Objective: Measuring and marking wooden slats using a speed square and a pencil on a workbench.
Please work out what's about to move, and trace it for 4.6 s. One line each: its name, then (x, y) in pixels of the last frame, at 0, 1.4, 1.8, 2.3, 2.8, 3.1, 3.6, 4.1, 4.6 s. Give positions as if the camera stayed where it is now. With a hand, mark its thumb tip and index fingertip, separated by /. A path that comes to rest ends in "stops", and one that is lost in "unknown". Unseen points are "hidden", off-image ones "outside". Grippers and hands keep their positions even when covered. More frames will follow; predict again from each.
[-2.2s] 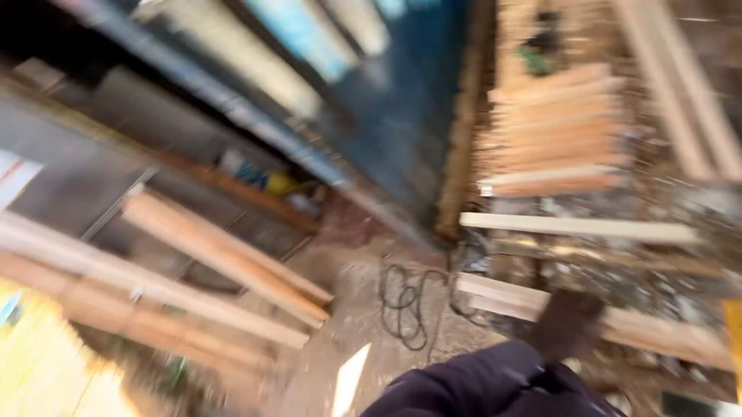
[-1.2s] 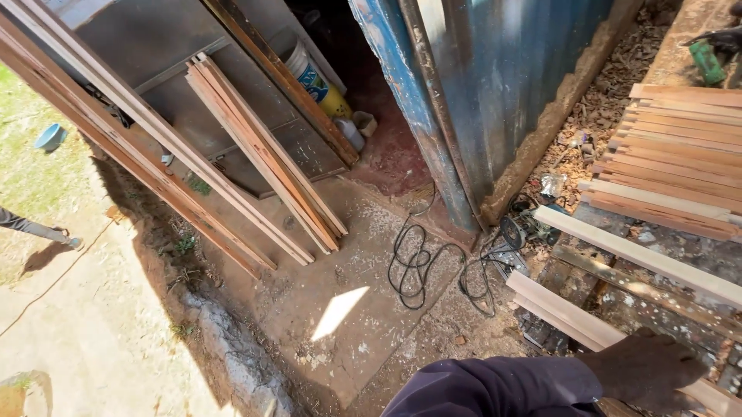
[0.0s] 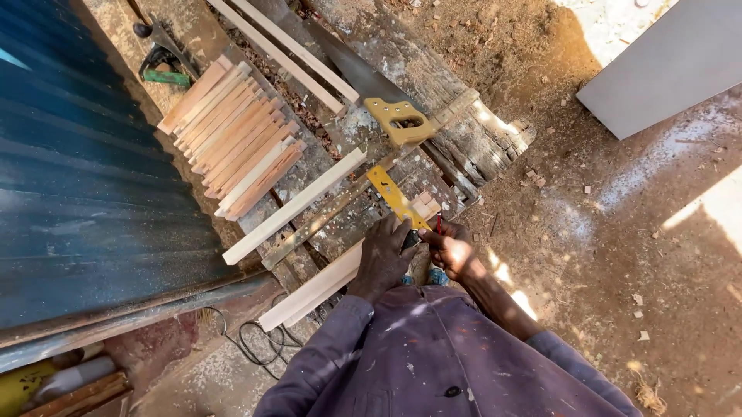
yellow try square: (398, 202) (397, 204) (395, 203) (398, 205) (408, 202) (507, 197) (492, 210) (485, 197) (400, 206)
red pencil: (438, 224) (465, 225) (448, 223) (451, 221) (446, 228) (553, 232) (533, 249) (530, 238) (445, 227)
pale wooden slat: (345, 265) (344, 266) (341, 265) (344, 265) (340, 271) (347, 264) (302, 215) (330, 270) (341, 268)
left hand: (417, 247)/(409, 219) (419, 246)/(408, 219) (418, 247)/(407, 219) (417, 238)/(405, 213) (418, 250)/(396, 217) (376, 259)/(365, 241) (323, 233)/(292, 232) (296, 290)/(306, 285) (316, 288)/(334, 301)
right hand: (422, 228)/(424, 231) (468, 202)/(452, 217) (434, 218)/(429, 212) (436, 217)/(430, 221) (437, 224)/(434, 224) (522, 229)/(520, 227) (510, 242)/(507, 247) (500, 235)/(497, 242) (434, 239)/(427, 238)

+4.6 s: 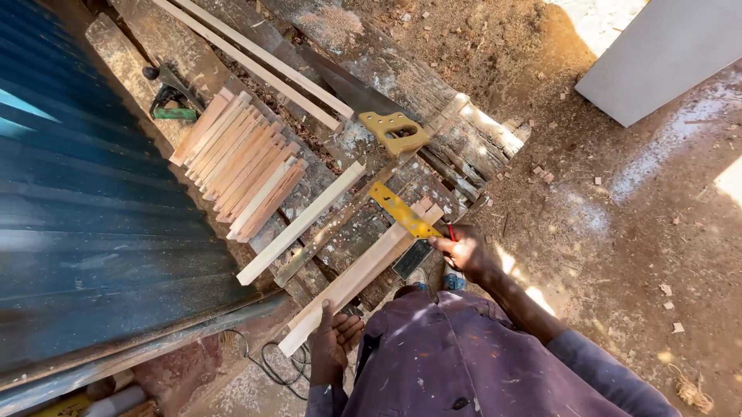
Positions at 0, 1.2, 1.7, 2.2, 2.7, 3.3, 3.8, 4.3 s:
yellow try square: (405, 215) (394, 206) (393, 207) (393, 207) (391, 209) (458, 193) (402, 217) (398, 210)
red pencil: (451, 233) (441, 224) (450, 222) (441, 219) (461, 219) (501, 214) (449, 238) (439, 229)
left hand: (328, 302)/(347, 314) (420, 249)/(410, 224) (421, 249)/(408, 225) (422, 252)/(408, 226) (420, 250)/(407, 225) (382, 268)/(370, 250) (393, 264)/(374, 252) (424, 248)/(411, 227)
right hand: (441, 246)/(434, 245) (425, 231)/(422, 231) (462, 197)/(444, 216) (434, 223)/(430, 220) (447, 212)/(444, 229) (482, 220)/(482, 219) (434, 247)/(434, 246) (425, 238)/(426, 238)

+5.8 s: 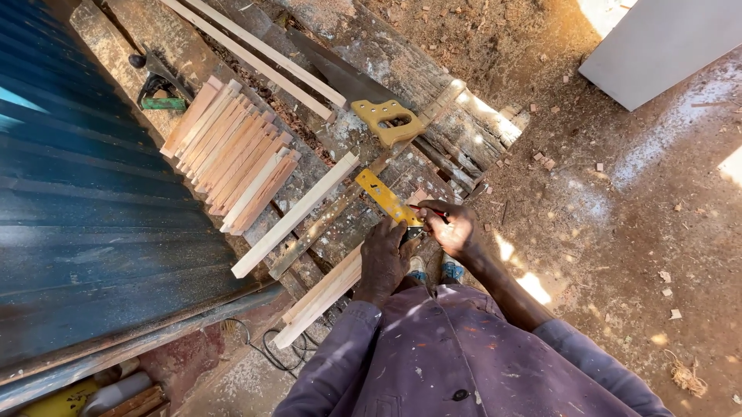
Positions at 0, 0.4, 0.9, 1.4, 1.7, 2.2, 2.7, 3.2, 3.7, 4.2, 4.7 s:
yellow try square: (388, 200) (384, 199) (419, 188) (433, 200) (391, 212) (392, 207) (392, 208) (392, 207) (390, 209) (390, 213) (434, 189)
red pencil: (429, 211) (439, 194) (462, 212) (476, 224) (432, 229) (434, 227) (434, 227) (450, 222) (435, 219) (447, 231) (480, 254)
left hand: (418, 239)/(406, 221) (411, 234)/(402, 217) (390, 253)/(369, 234) (378, 267)/(368, 261) (406, 256)/(384, 239) (420, 250)/(406, 226) (418, 250)/(406, 226) (417, 249)/(406, 226) (418, 250)/(404, 226) (419, 245)/(404, 226) (361, 282)/(345, 262)
right hand: (425, 212)/(420, 207) (436, 206)/(438, 213) (446, 219)/(448, 223) (461, 229)/(459, 232) (431, 239)/(430, 241) (422, 235)/(421, 238) (425, 236)/(425, 240) (434, 220)/(430, 230) (434, 215)/(426, 215) (442, 213)/(440, 230) (461, 227)/(459, 227)

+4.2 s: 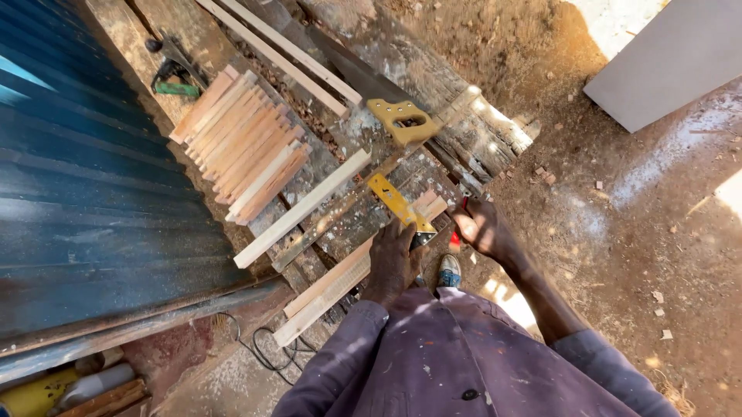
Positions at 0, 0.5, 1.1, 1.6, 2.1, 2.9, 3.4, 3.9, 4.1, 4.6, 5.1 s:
yellow try square: (401, 206) (450, 183) (507, 241) (508, 247) (503, 246) (506, 250) (502, 249) (479, 225) (465, 217) (419, 210) (421, 204)
red pencil: (459, 226) (491, 251) (533, 283) (532, 291) (529, 287) (532, 292) (529, 288) (512, 266) (502, 251) (458, 229) (460, 226)
pale wooden slat: (357, 273) (357, 267) (302, 210) stops
pinkish wooden slat: (358, 253) (358, 253) (358, 253) (361, 246) (355, 244) (360, 246) (319, 214) stops
yellowish wooden slat: hidden (369, 258) (369, 258) (369, 258) (369, 258) (369, 258) (369, 258) (366, 261) (373, 265) (371, 267) (380, 269)
left hand: (429, 240)/(414, 220) (368, 273)/(354, 252) (297, 204)/(291, 193) (374, 268)/(349, 246) (359, 250)/(343, 241) (352, 250)/(346, 250) (315, 228)/(303, 218) (399, 249)/(388, 235) (404, 252)/(395, 244) (413, 255)/(398, 239) (445, 248)/(437, 222)
right hand: (455, 208)/(452, 225) (475, 222)/(472, 223) (515, 281)/(508, 291) (513, 286)/(509, 296) (510, 284)/(510, 286) (511, 287)/(511, 288) (509, 285)/(504, 290) (491, 264)/(490, 267) (484, 252)/(483, 256) (448, 232)/(450, 237) (448, 228)/(445, 232)

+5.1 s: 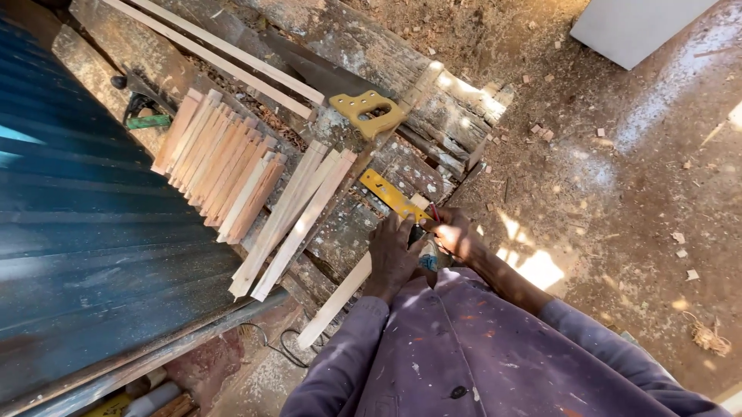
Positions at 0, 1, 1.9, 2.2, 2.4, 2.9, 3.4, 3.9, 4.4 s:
yellow try square: (393, 199) (394, 200) (392, 200) (393, 201) (393, 200) (387, 199) (411, 191) (434, 183) (393, 202)
red pencil: (436, 214) (458, 205) (436, 214) (438, 207) (434, 206) (444, 206) (462, 206) (483, 205) (439, 220)
left hand: (424, 240)/(411, 215) (421, 240)/(411, 215) (425, 238)/(410, 214) (427, 239)/(410, 214) (425, 234)/(408, 211) (422, 240)/(409, 217) (399, 254)/(373, 234) (366, 272)/(348, 259) (425, 248)/(408, 223)
right hand: (423, 219)/(422, 223) (441, 200)/(437, 216) (427, 208)/(420, 203) (431, 203)/(424, 200) (426, 201)/(419, 199) (441, 207)/(439, 219) (446, 216)/(445, 218) (464, 213)/(463, 214) (426, 223)/(426, 221)

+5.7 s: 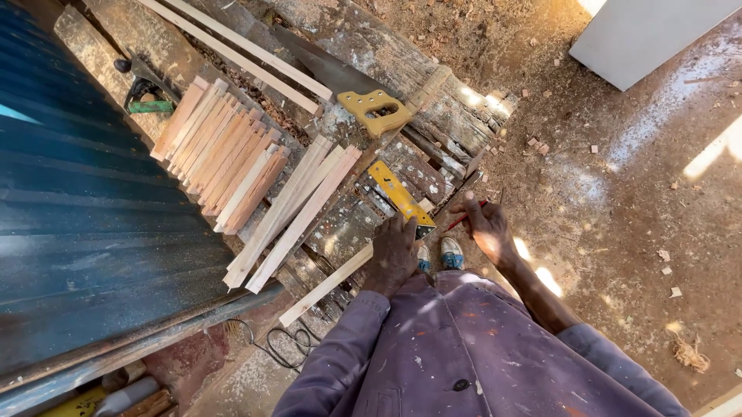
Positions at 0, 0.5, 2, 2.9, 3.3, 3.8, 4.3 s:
yellow try square: (401, 197) (400, 193) (444, 193) (396, 200) stops
red pencil: (463, 217) (443, 210) (494, 227) (444, 224) stops
left hand: (423, 238)/(413, 216) (416, 244)/(414, 215) (389, 260)/(381, 243) (418, 245)/(408, 220) stops
right hand: (461, 194)/(453, 215) (430, 207)/(422, 202) (471, 226)/(469, 223) (426, 226)/(423, 221) (428, 226)/(425, 222) (426, 224)/(424, 224) (455, 197)/(442, 220)

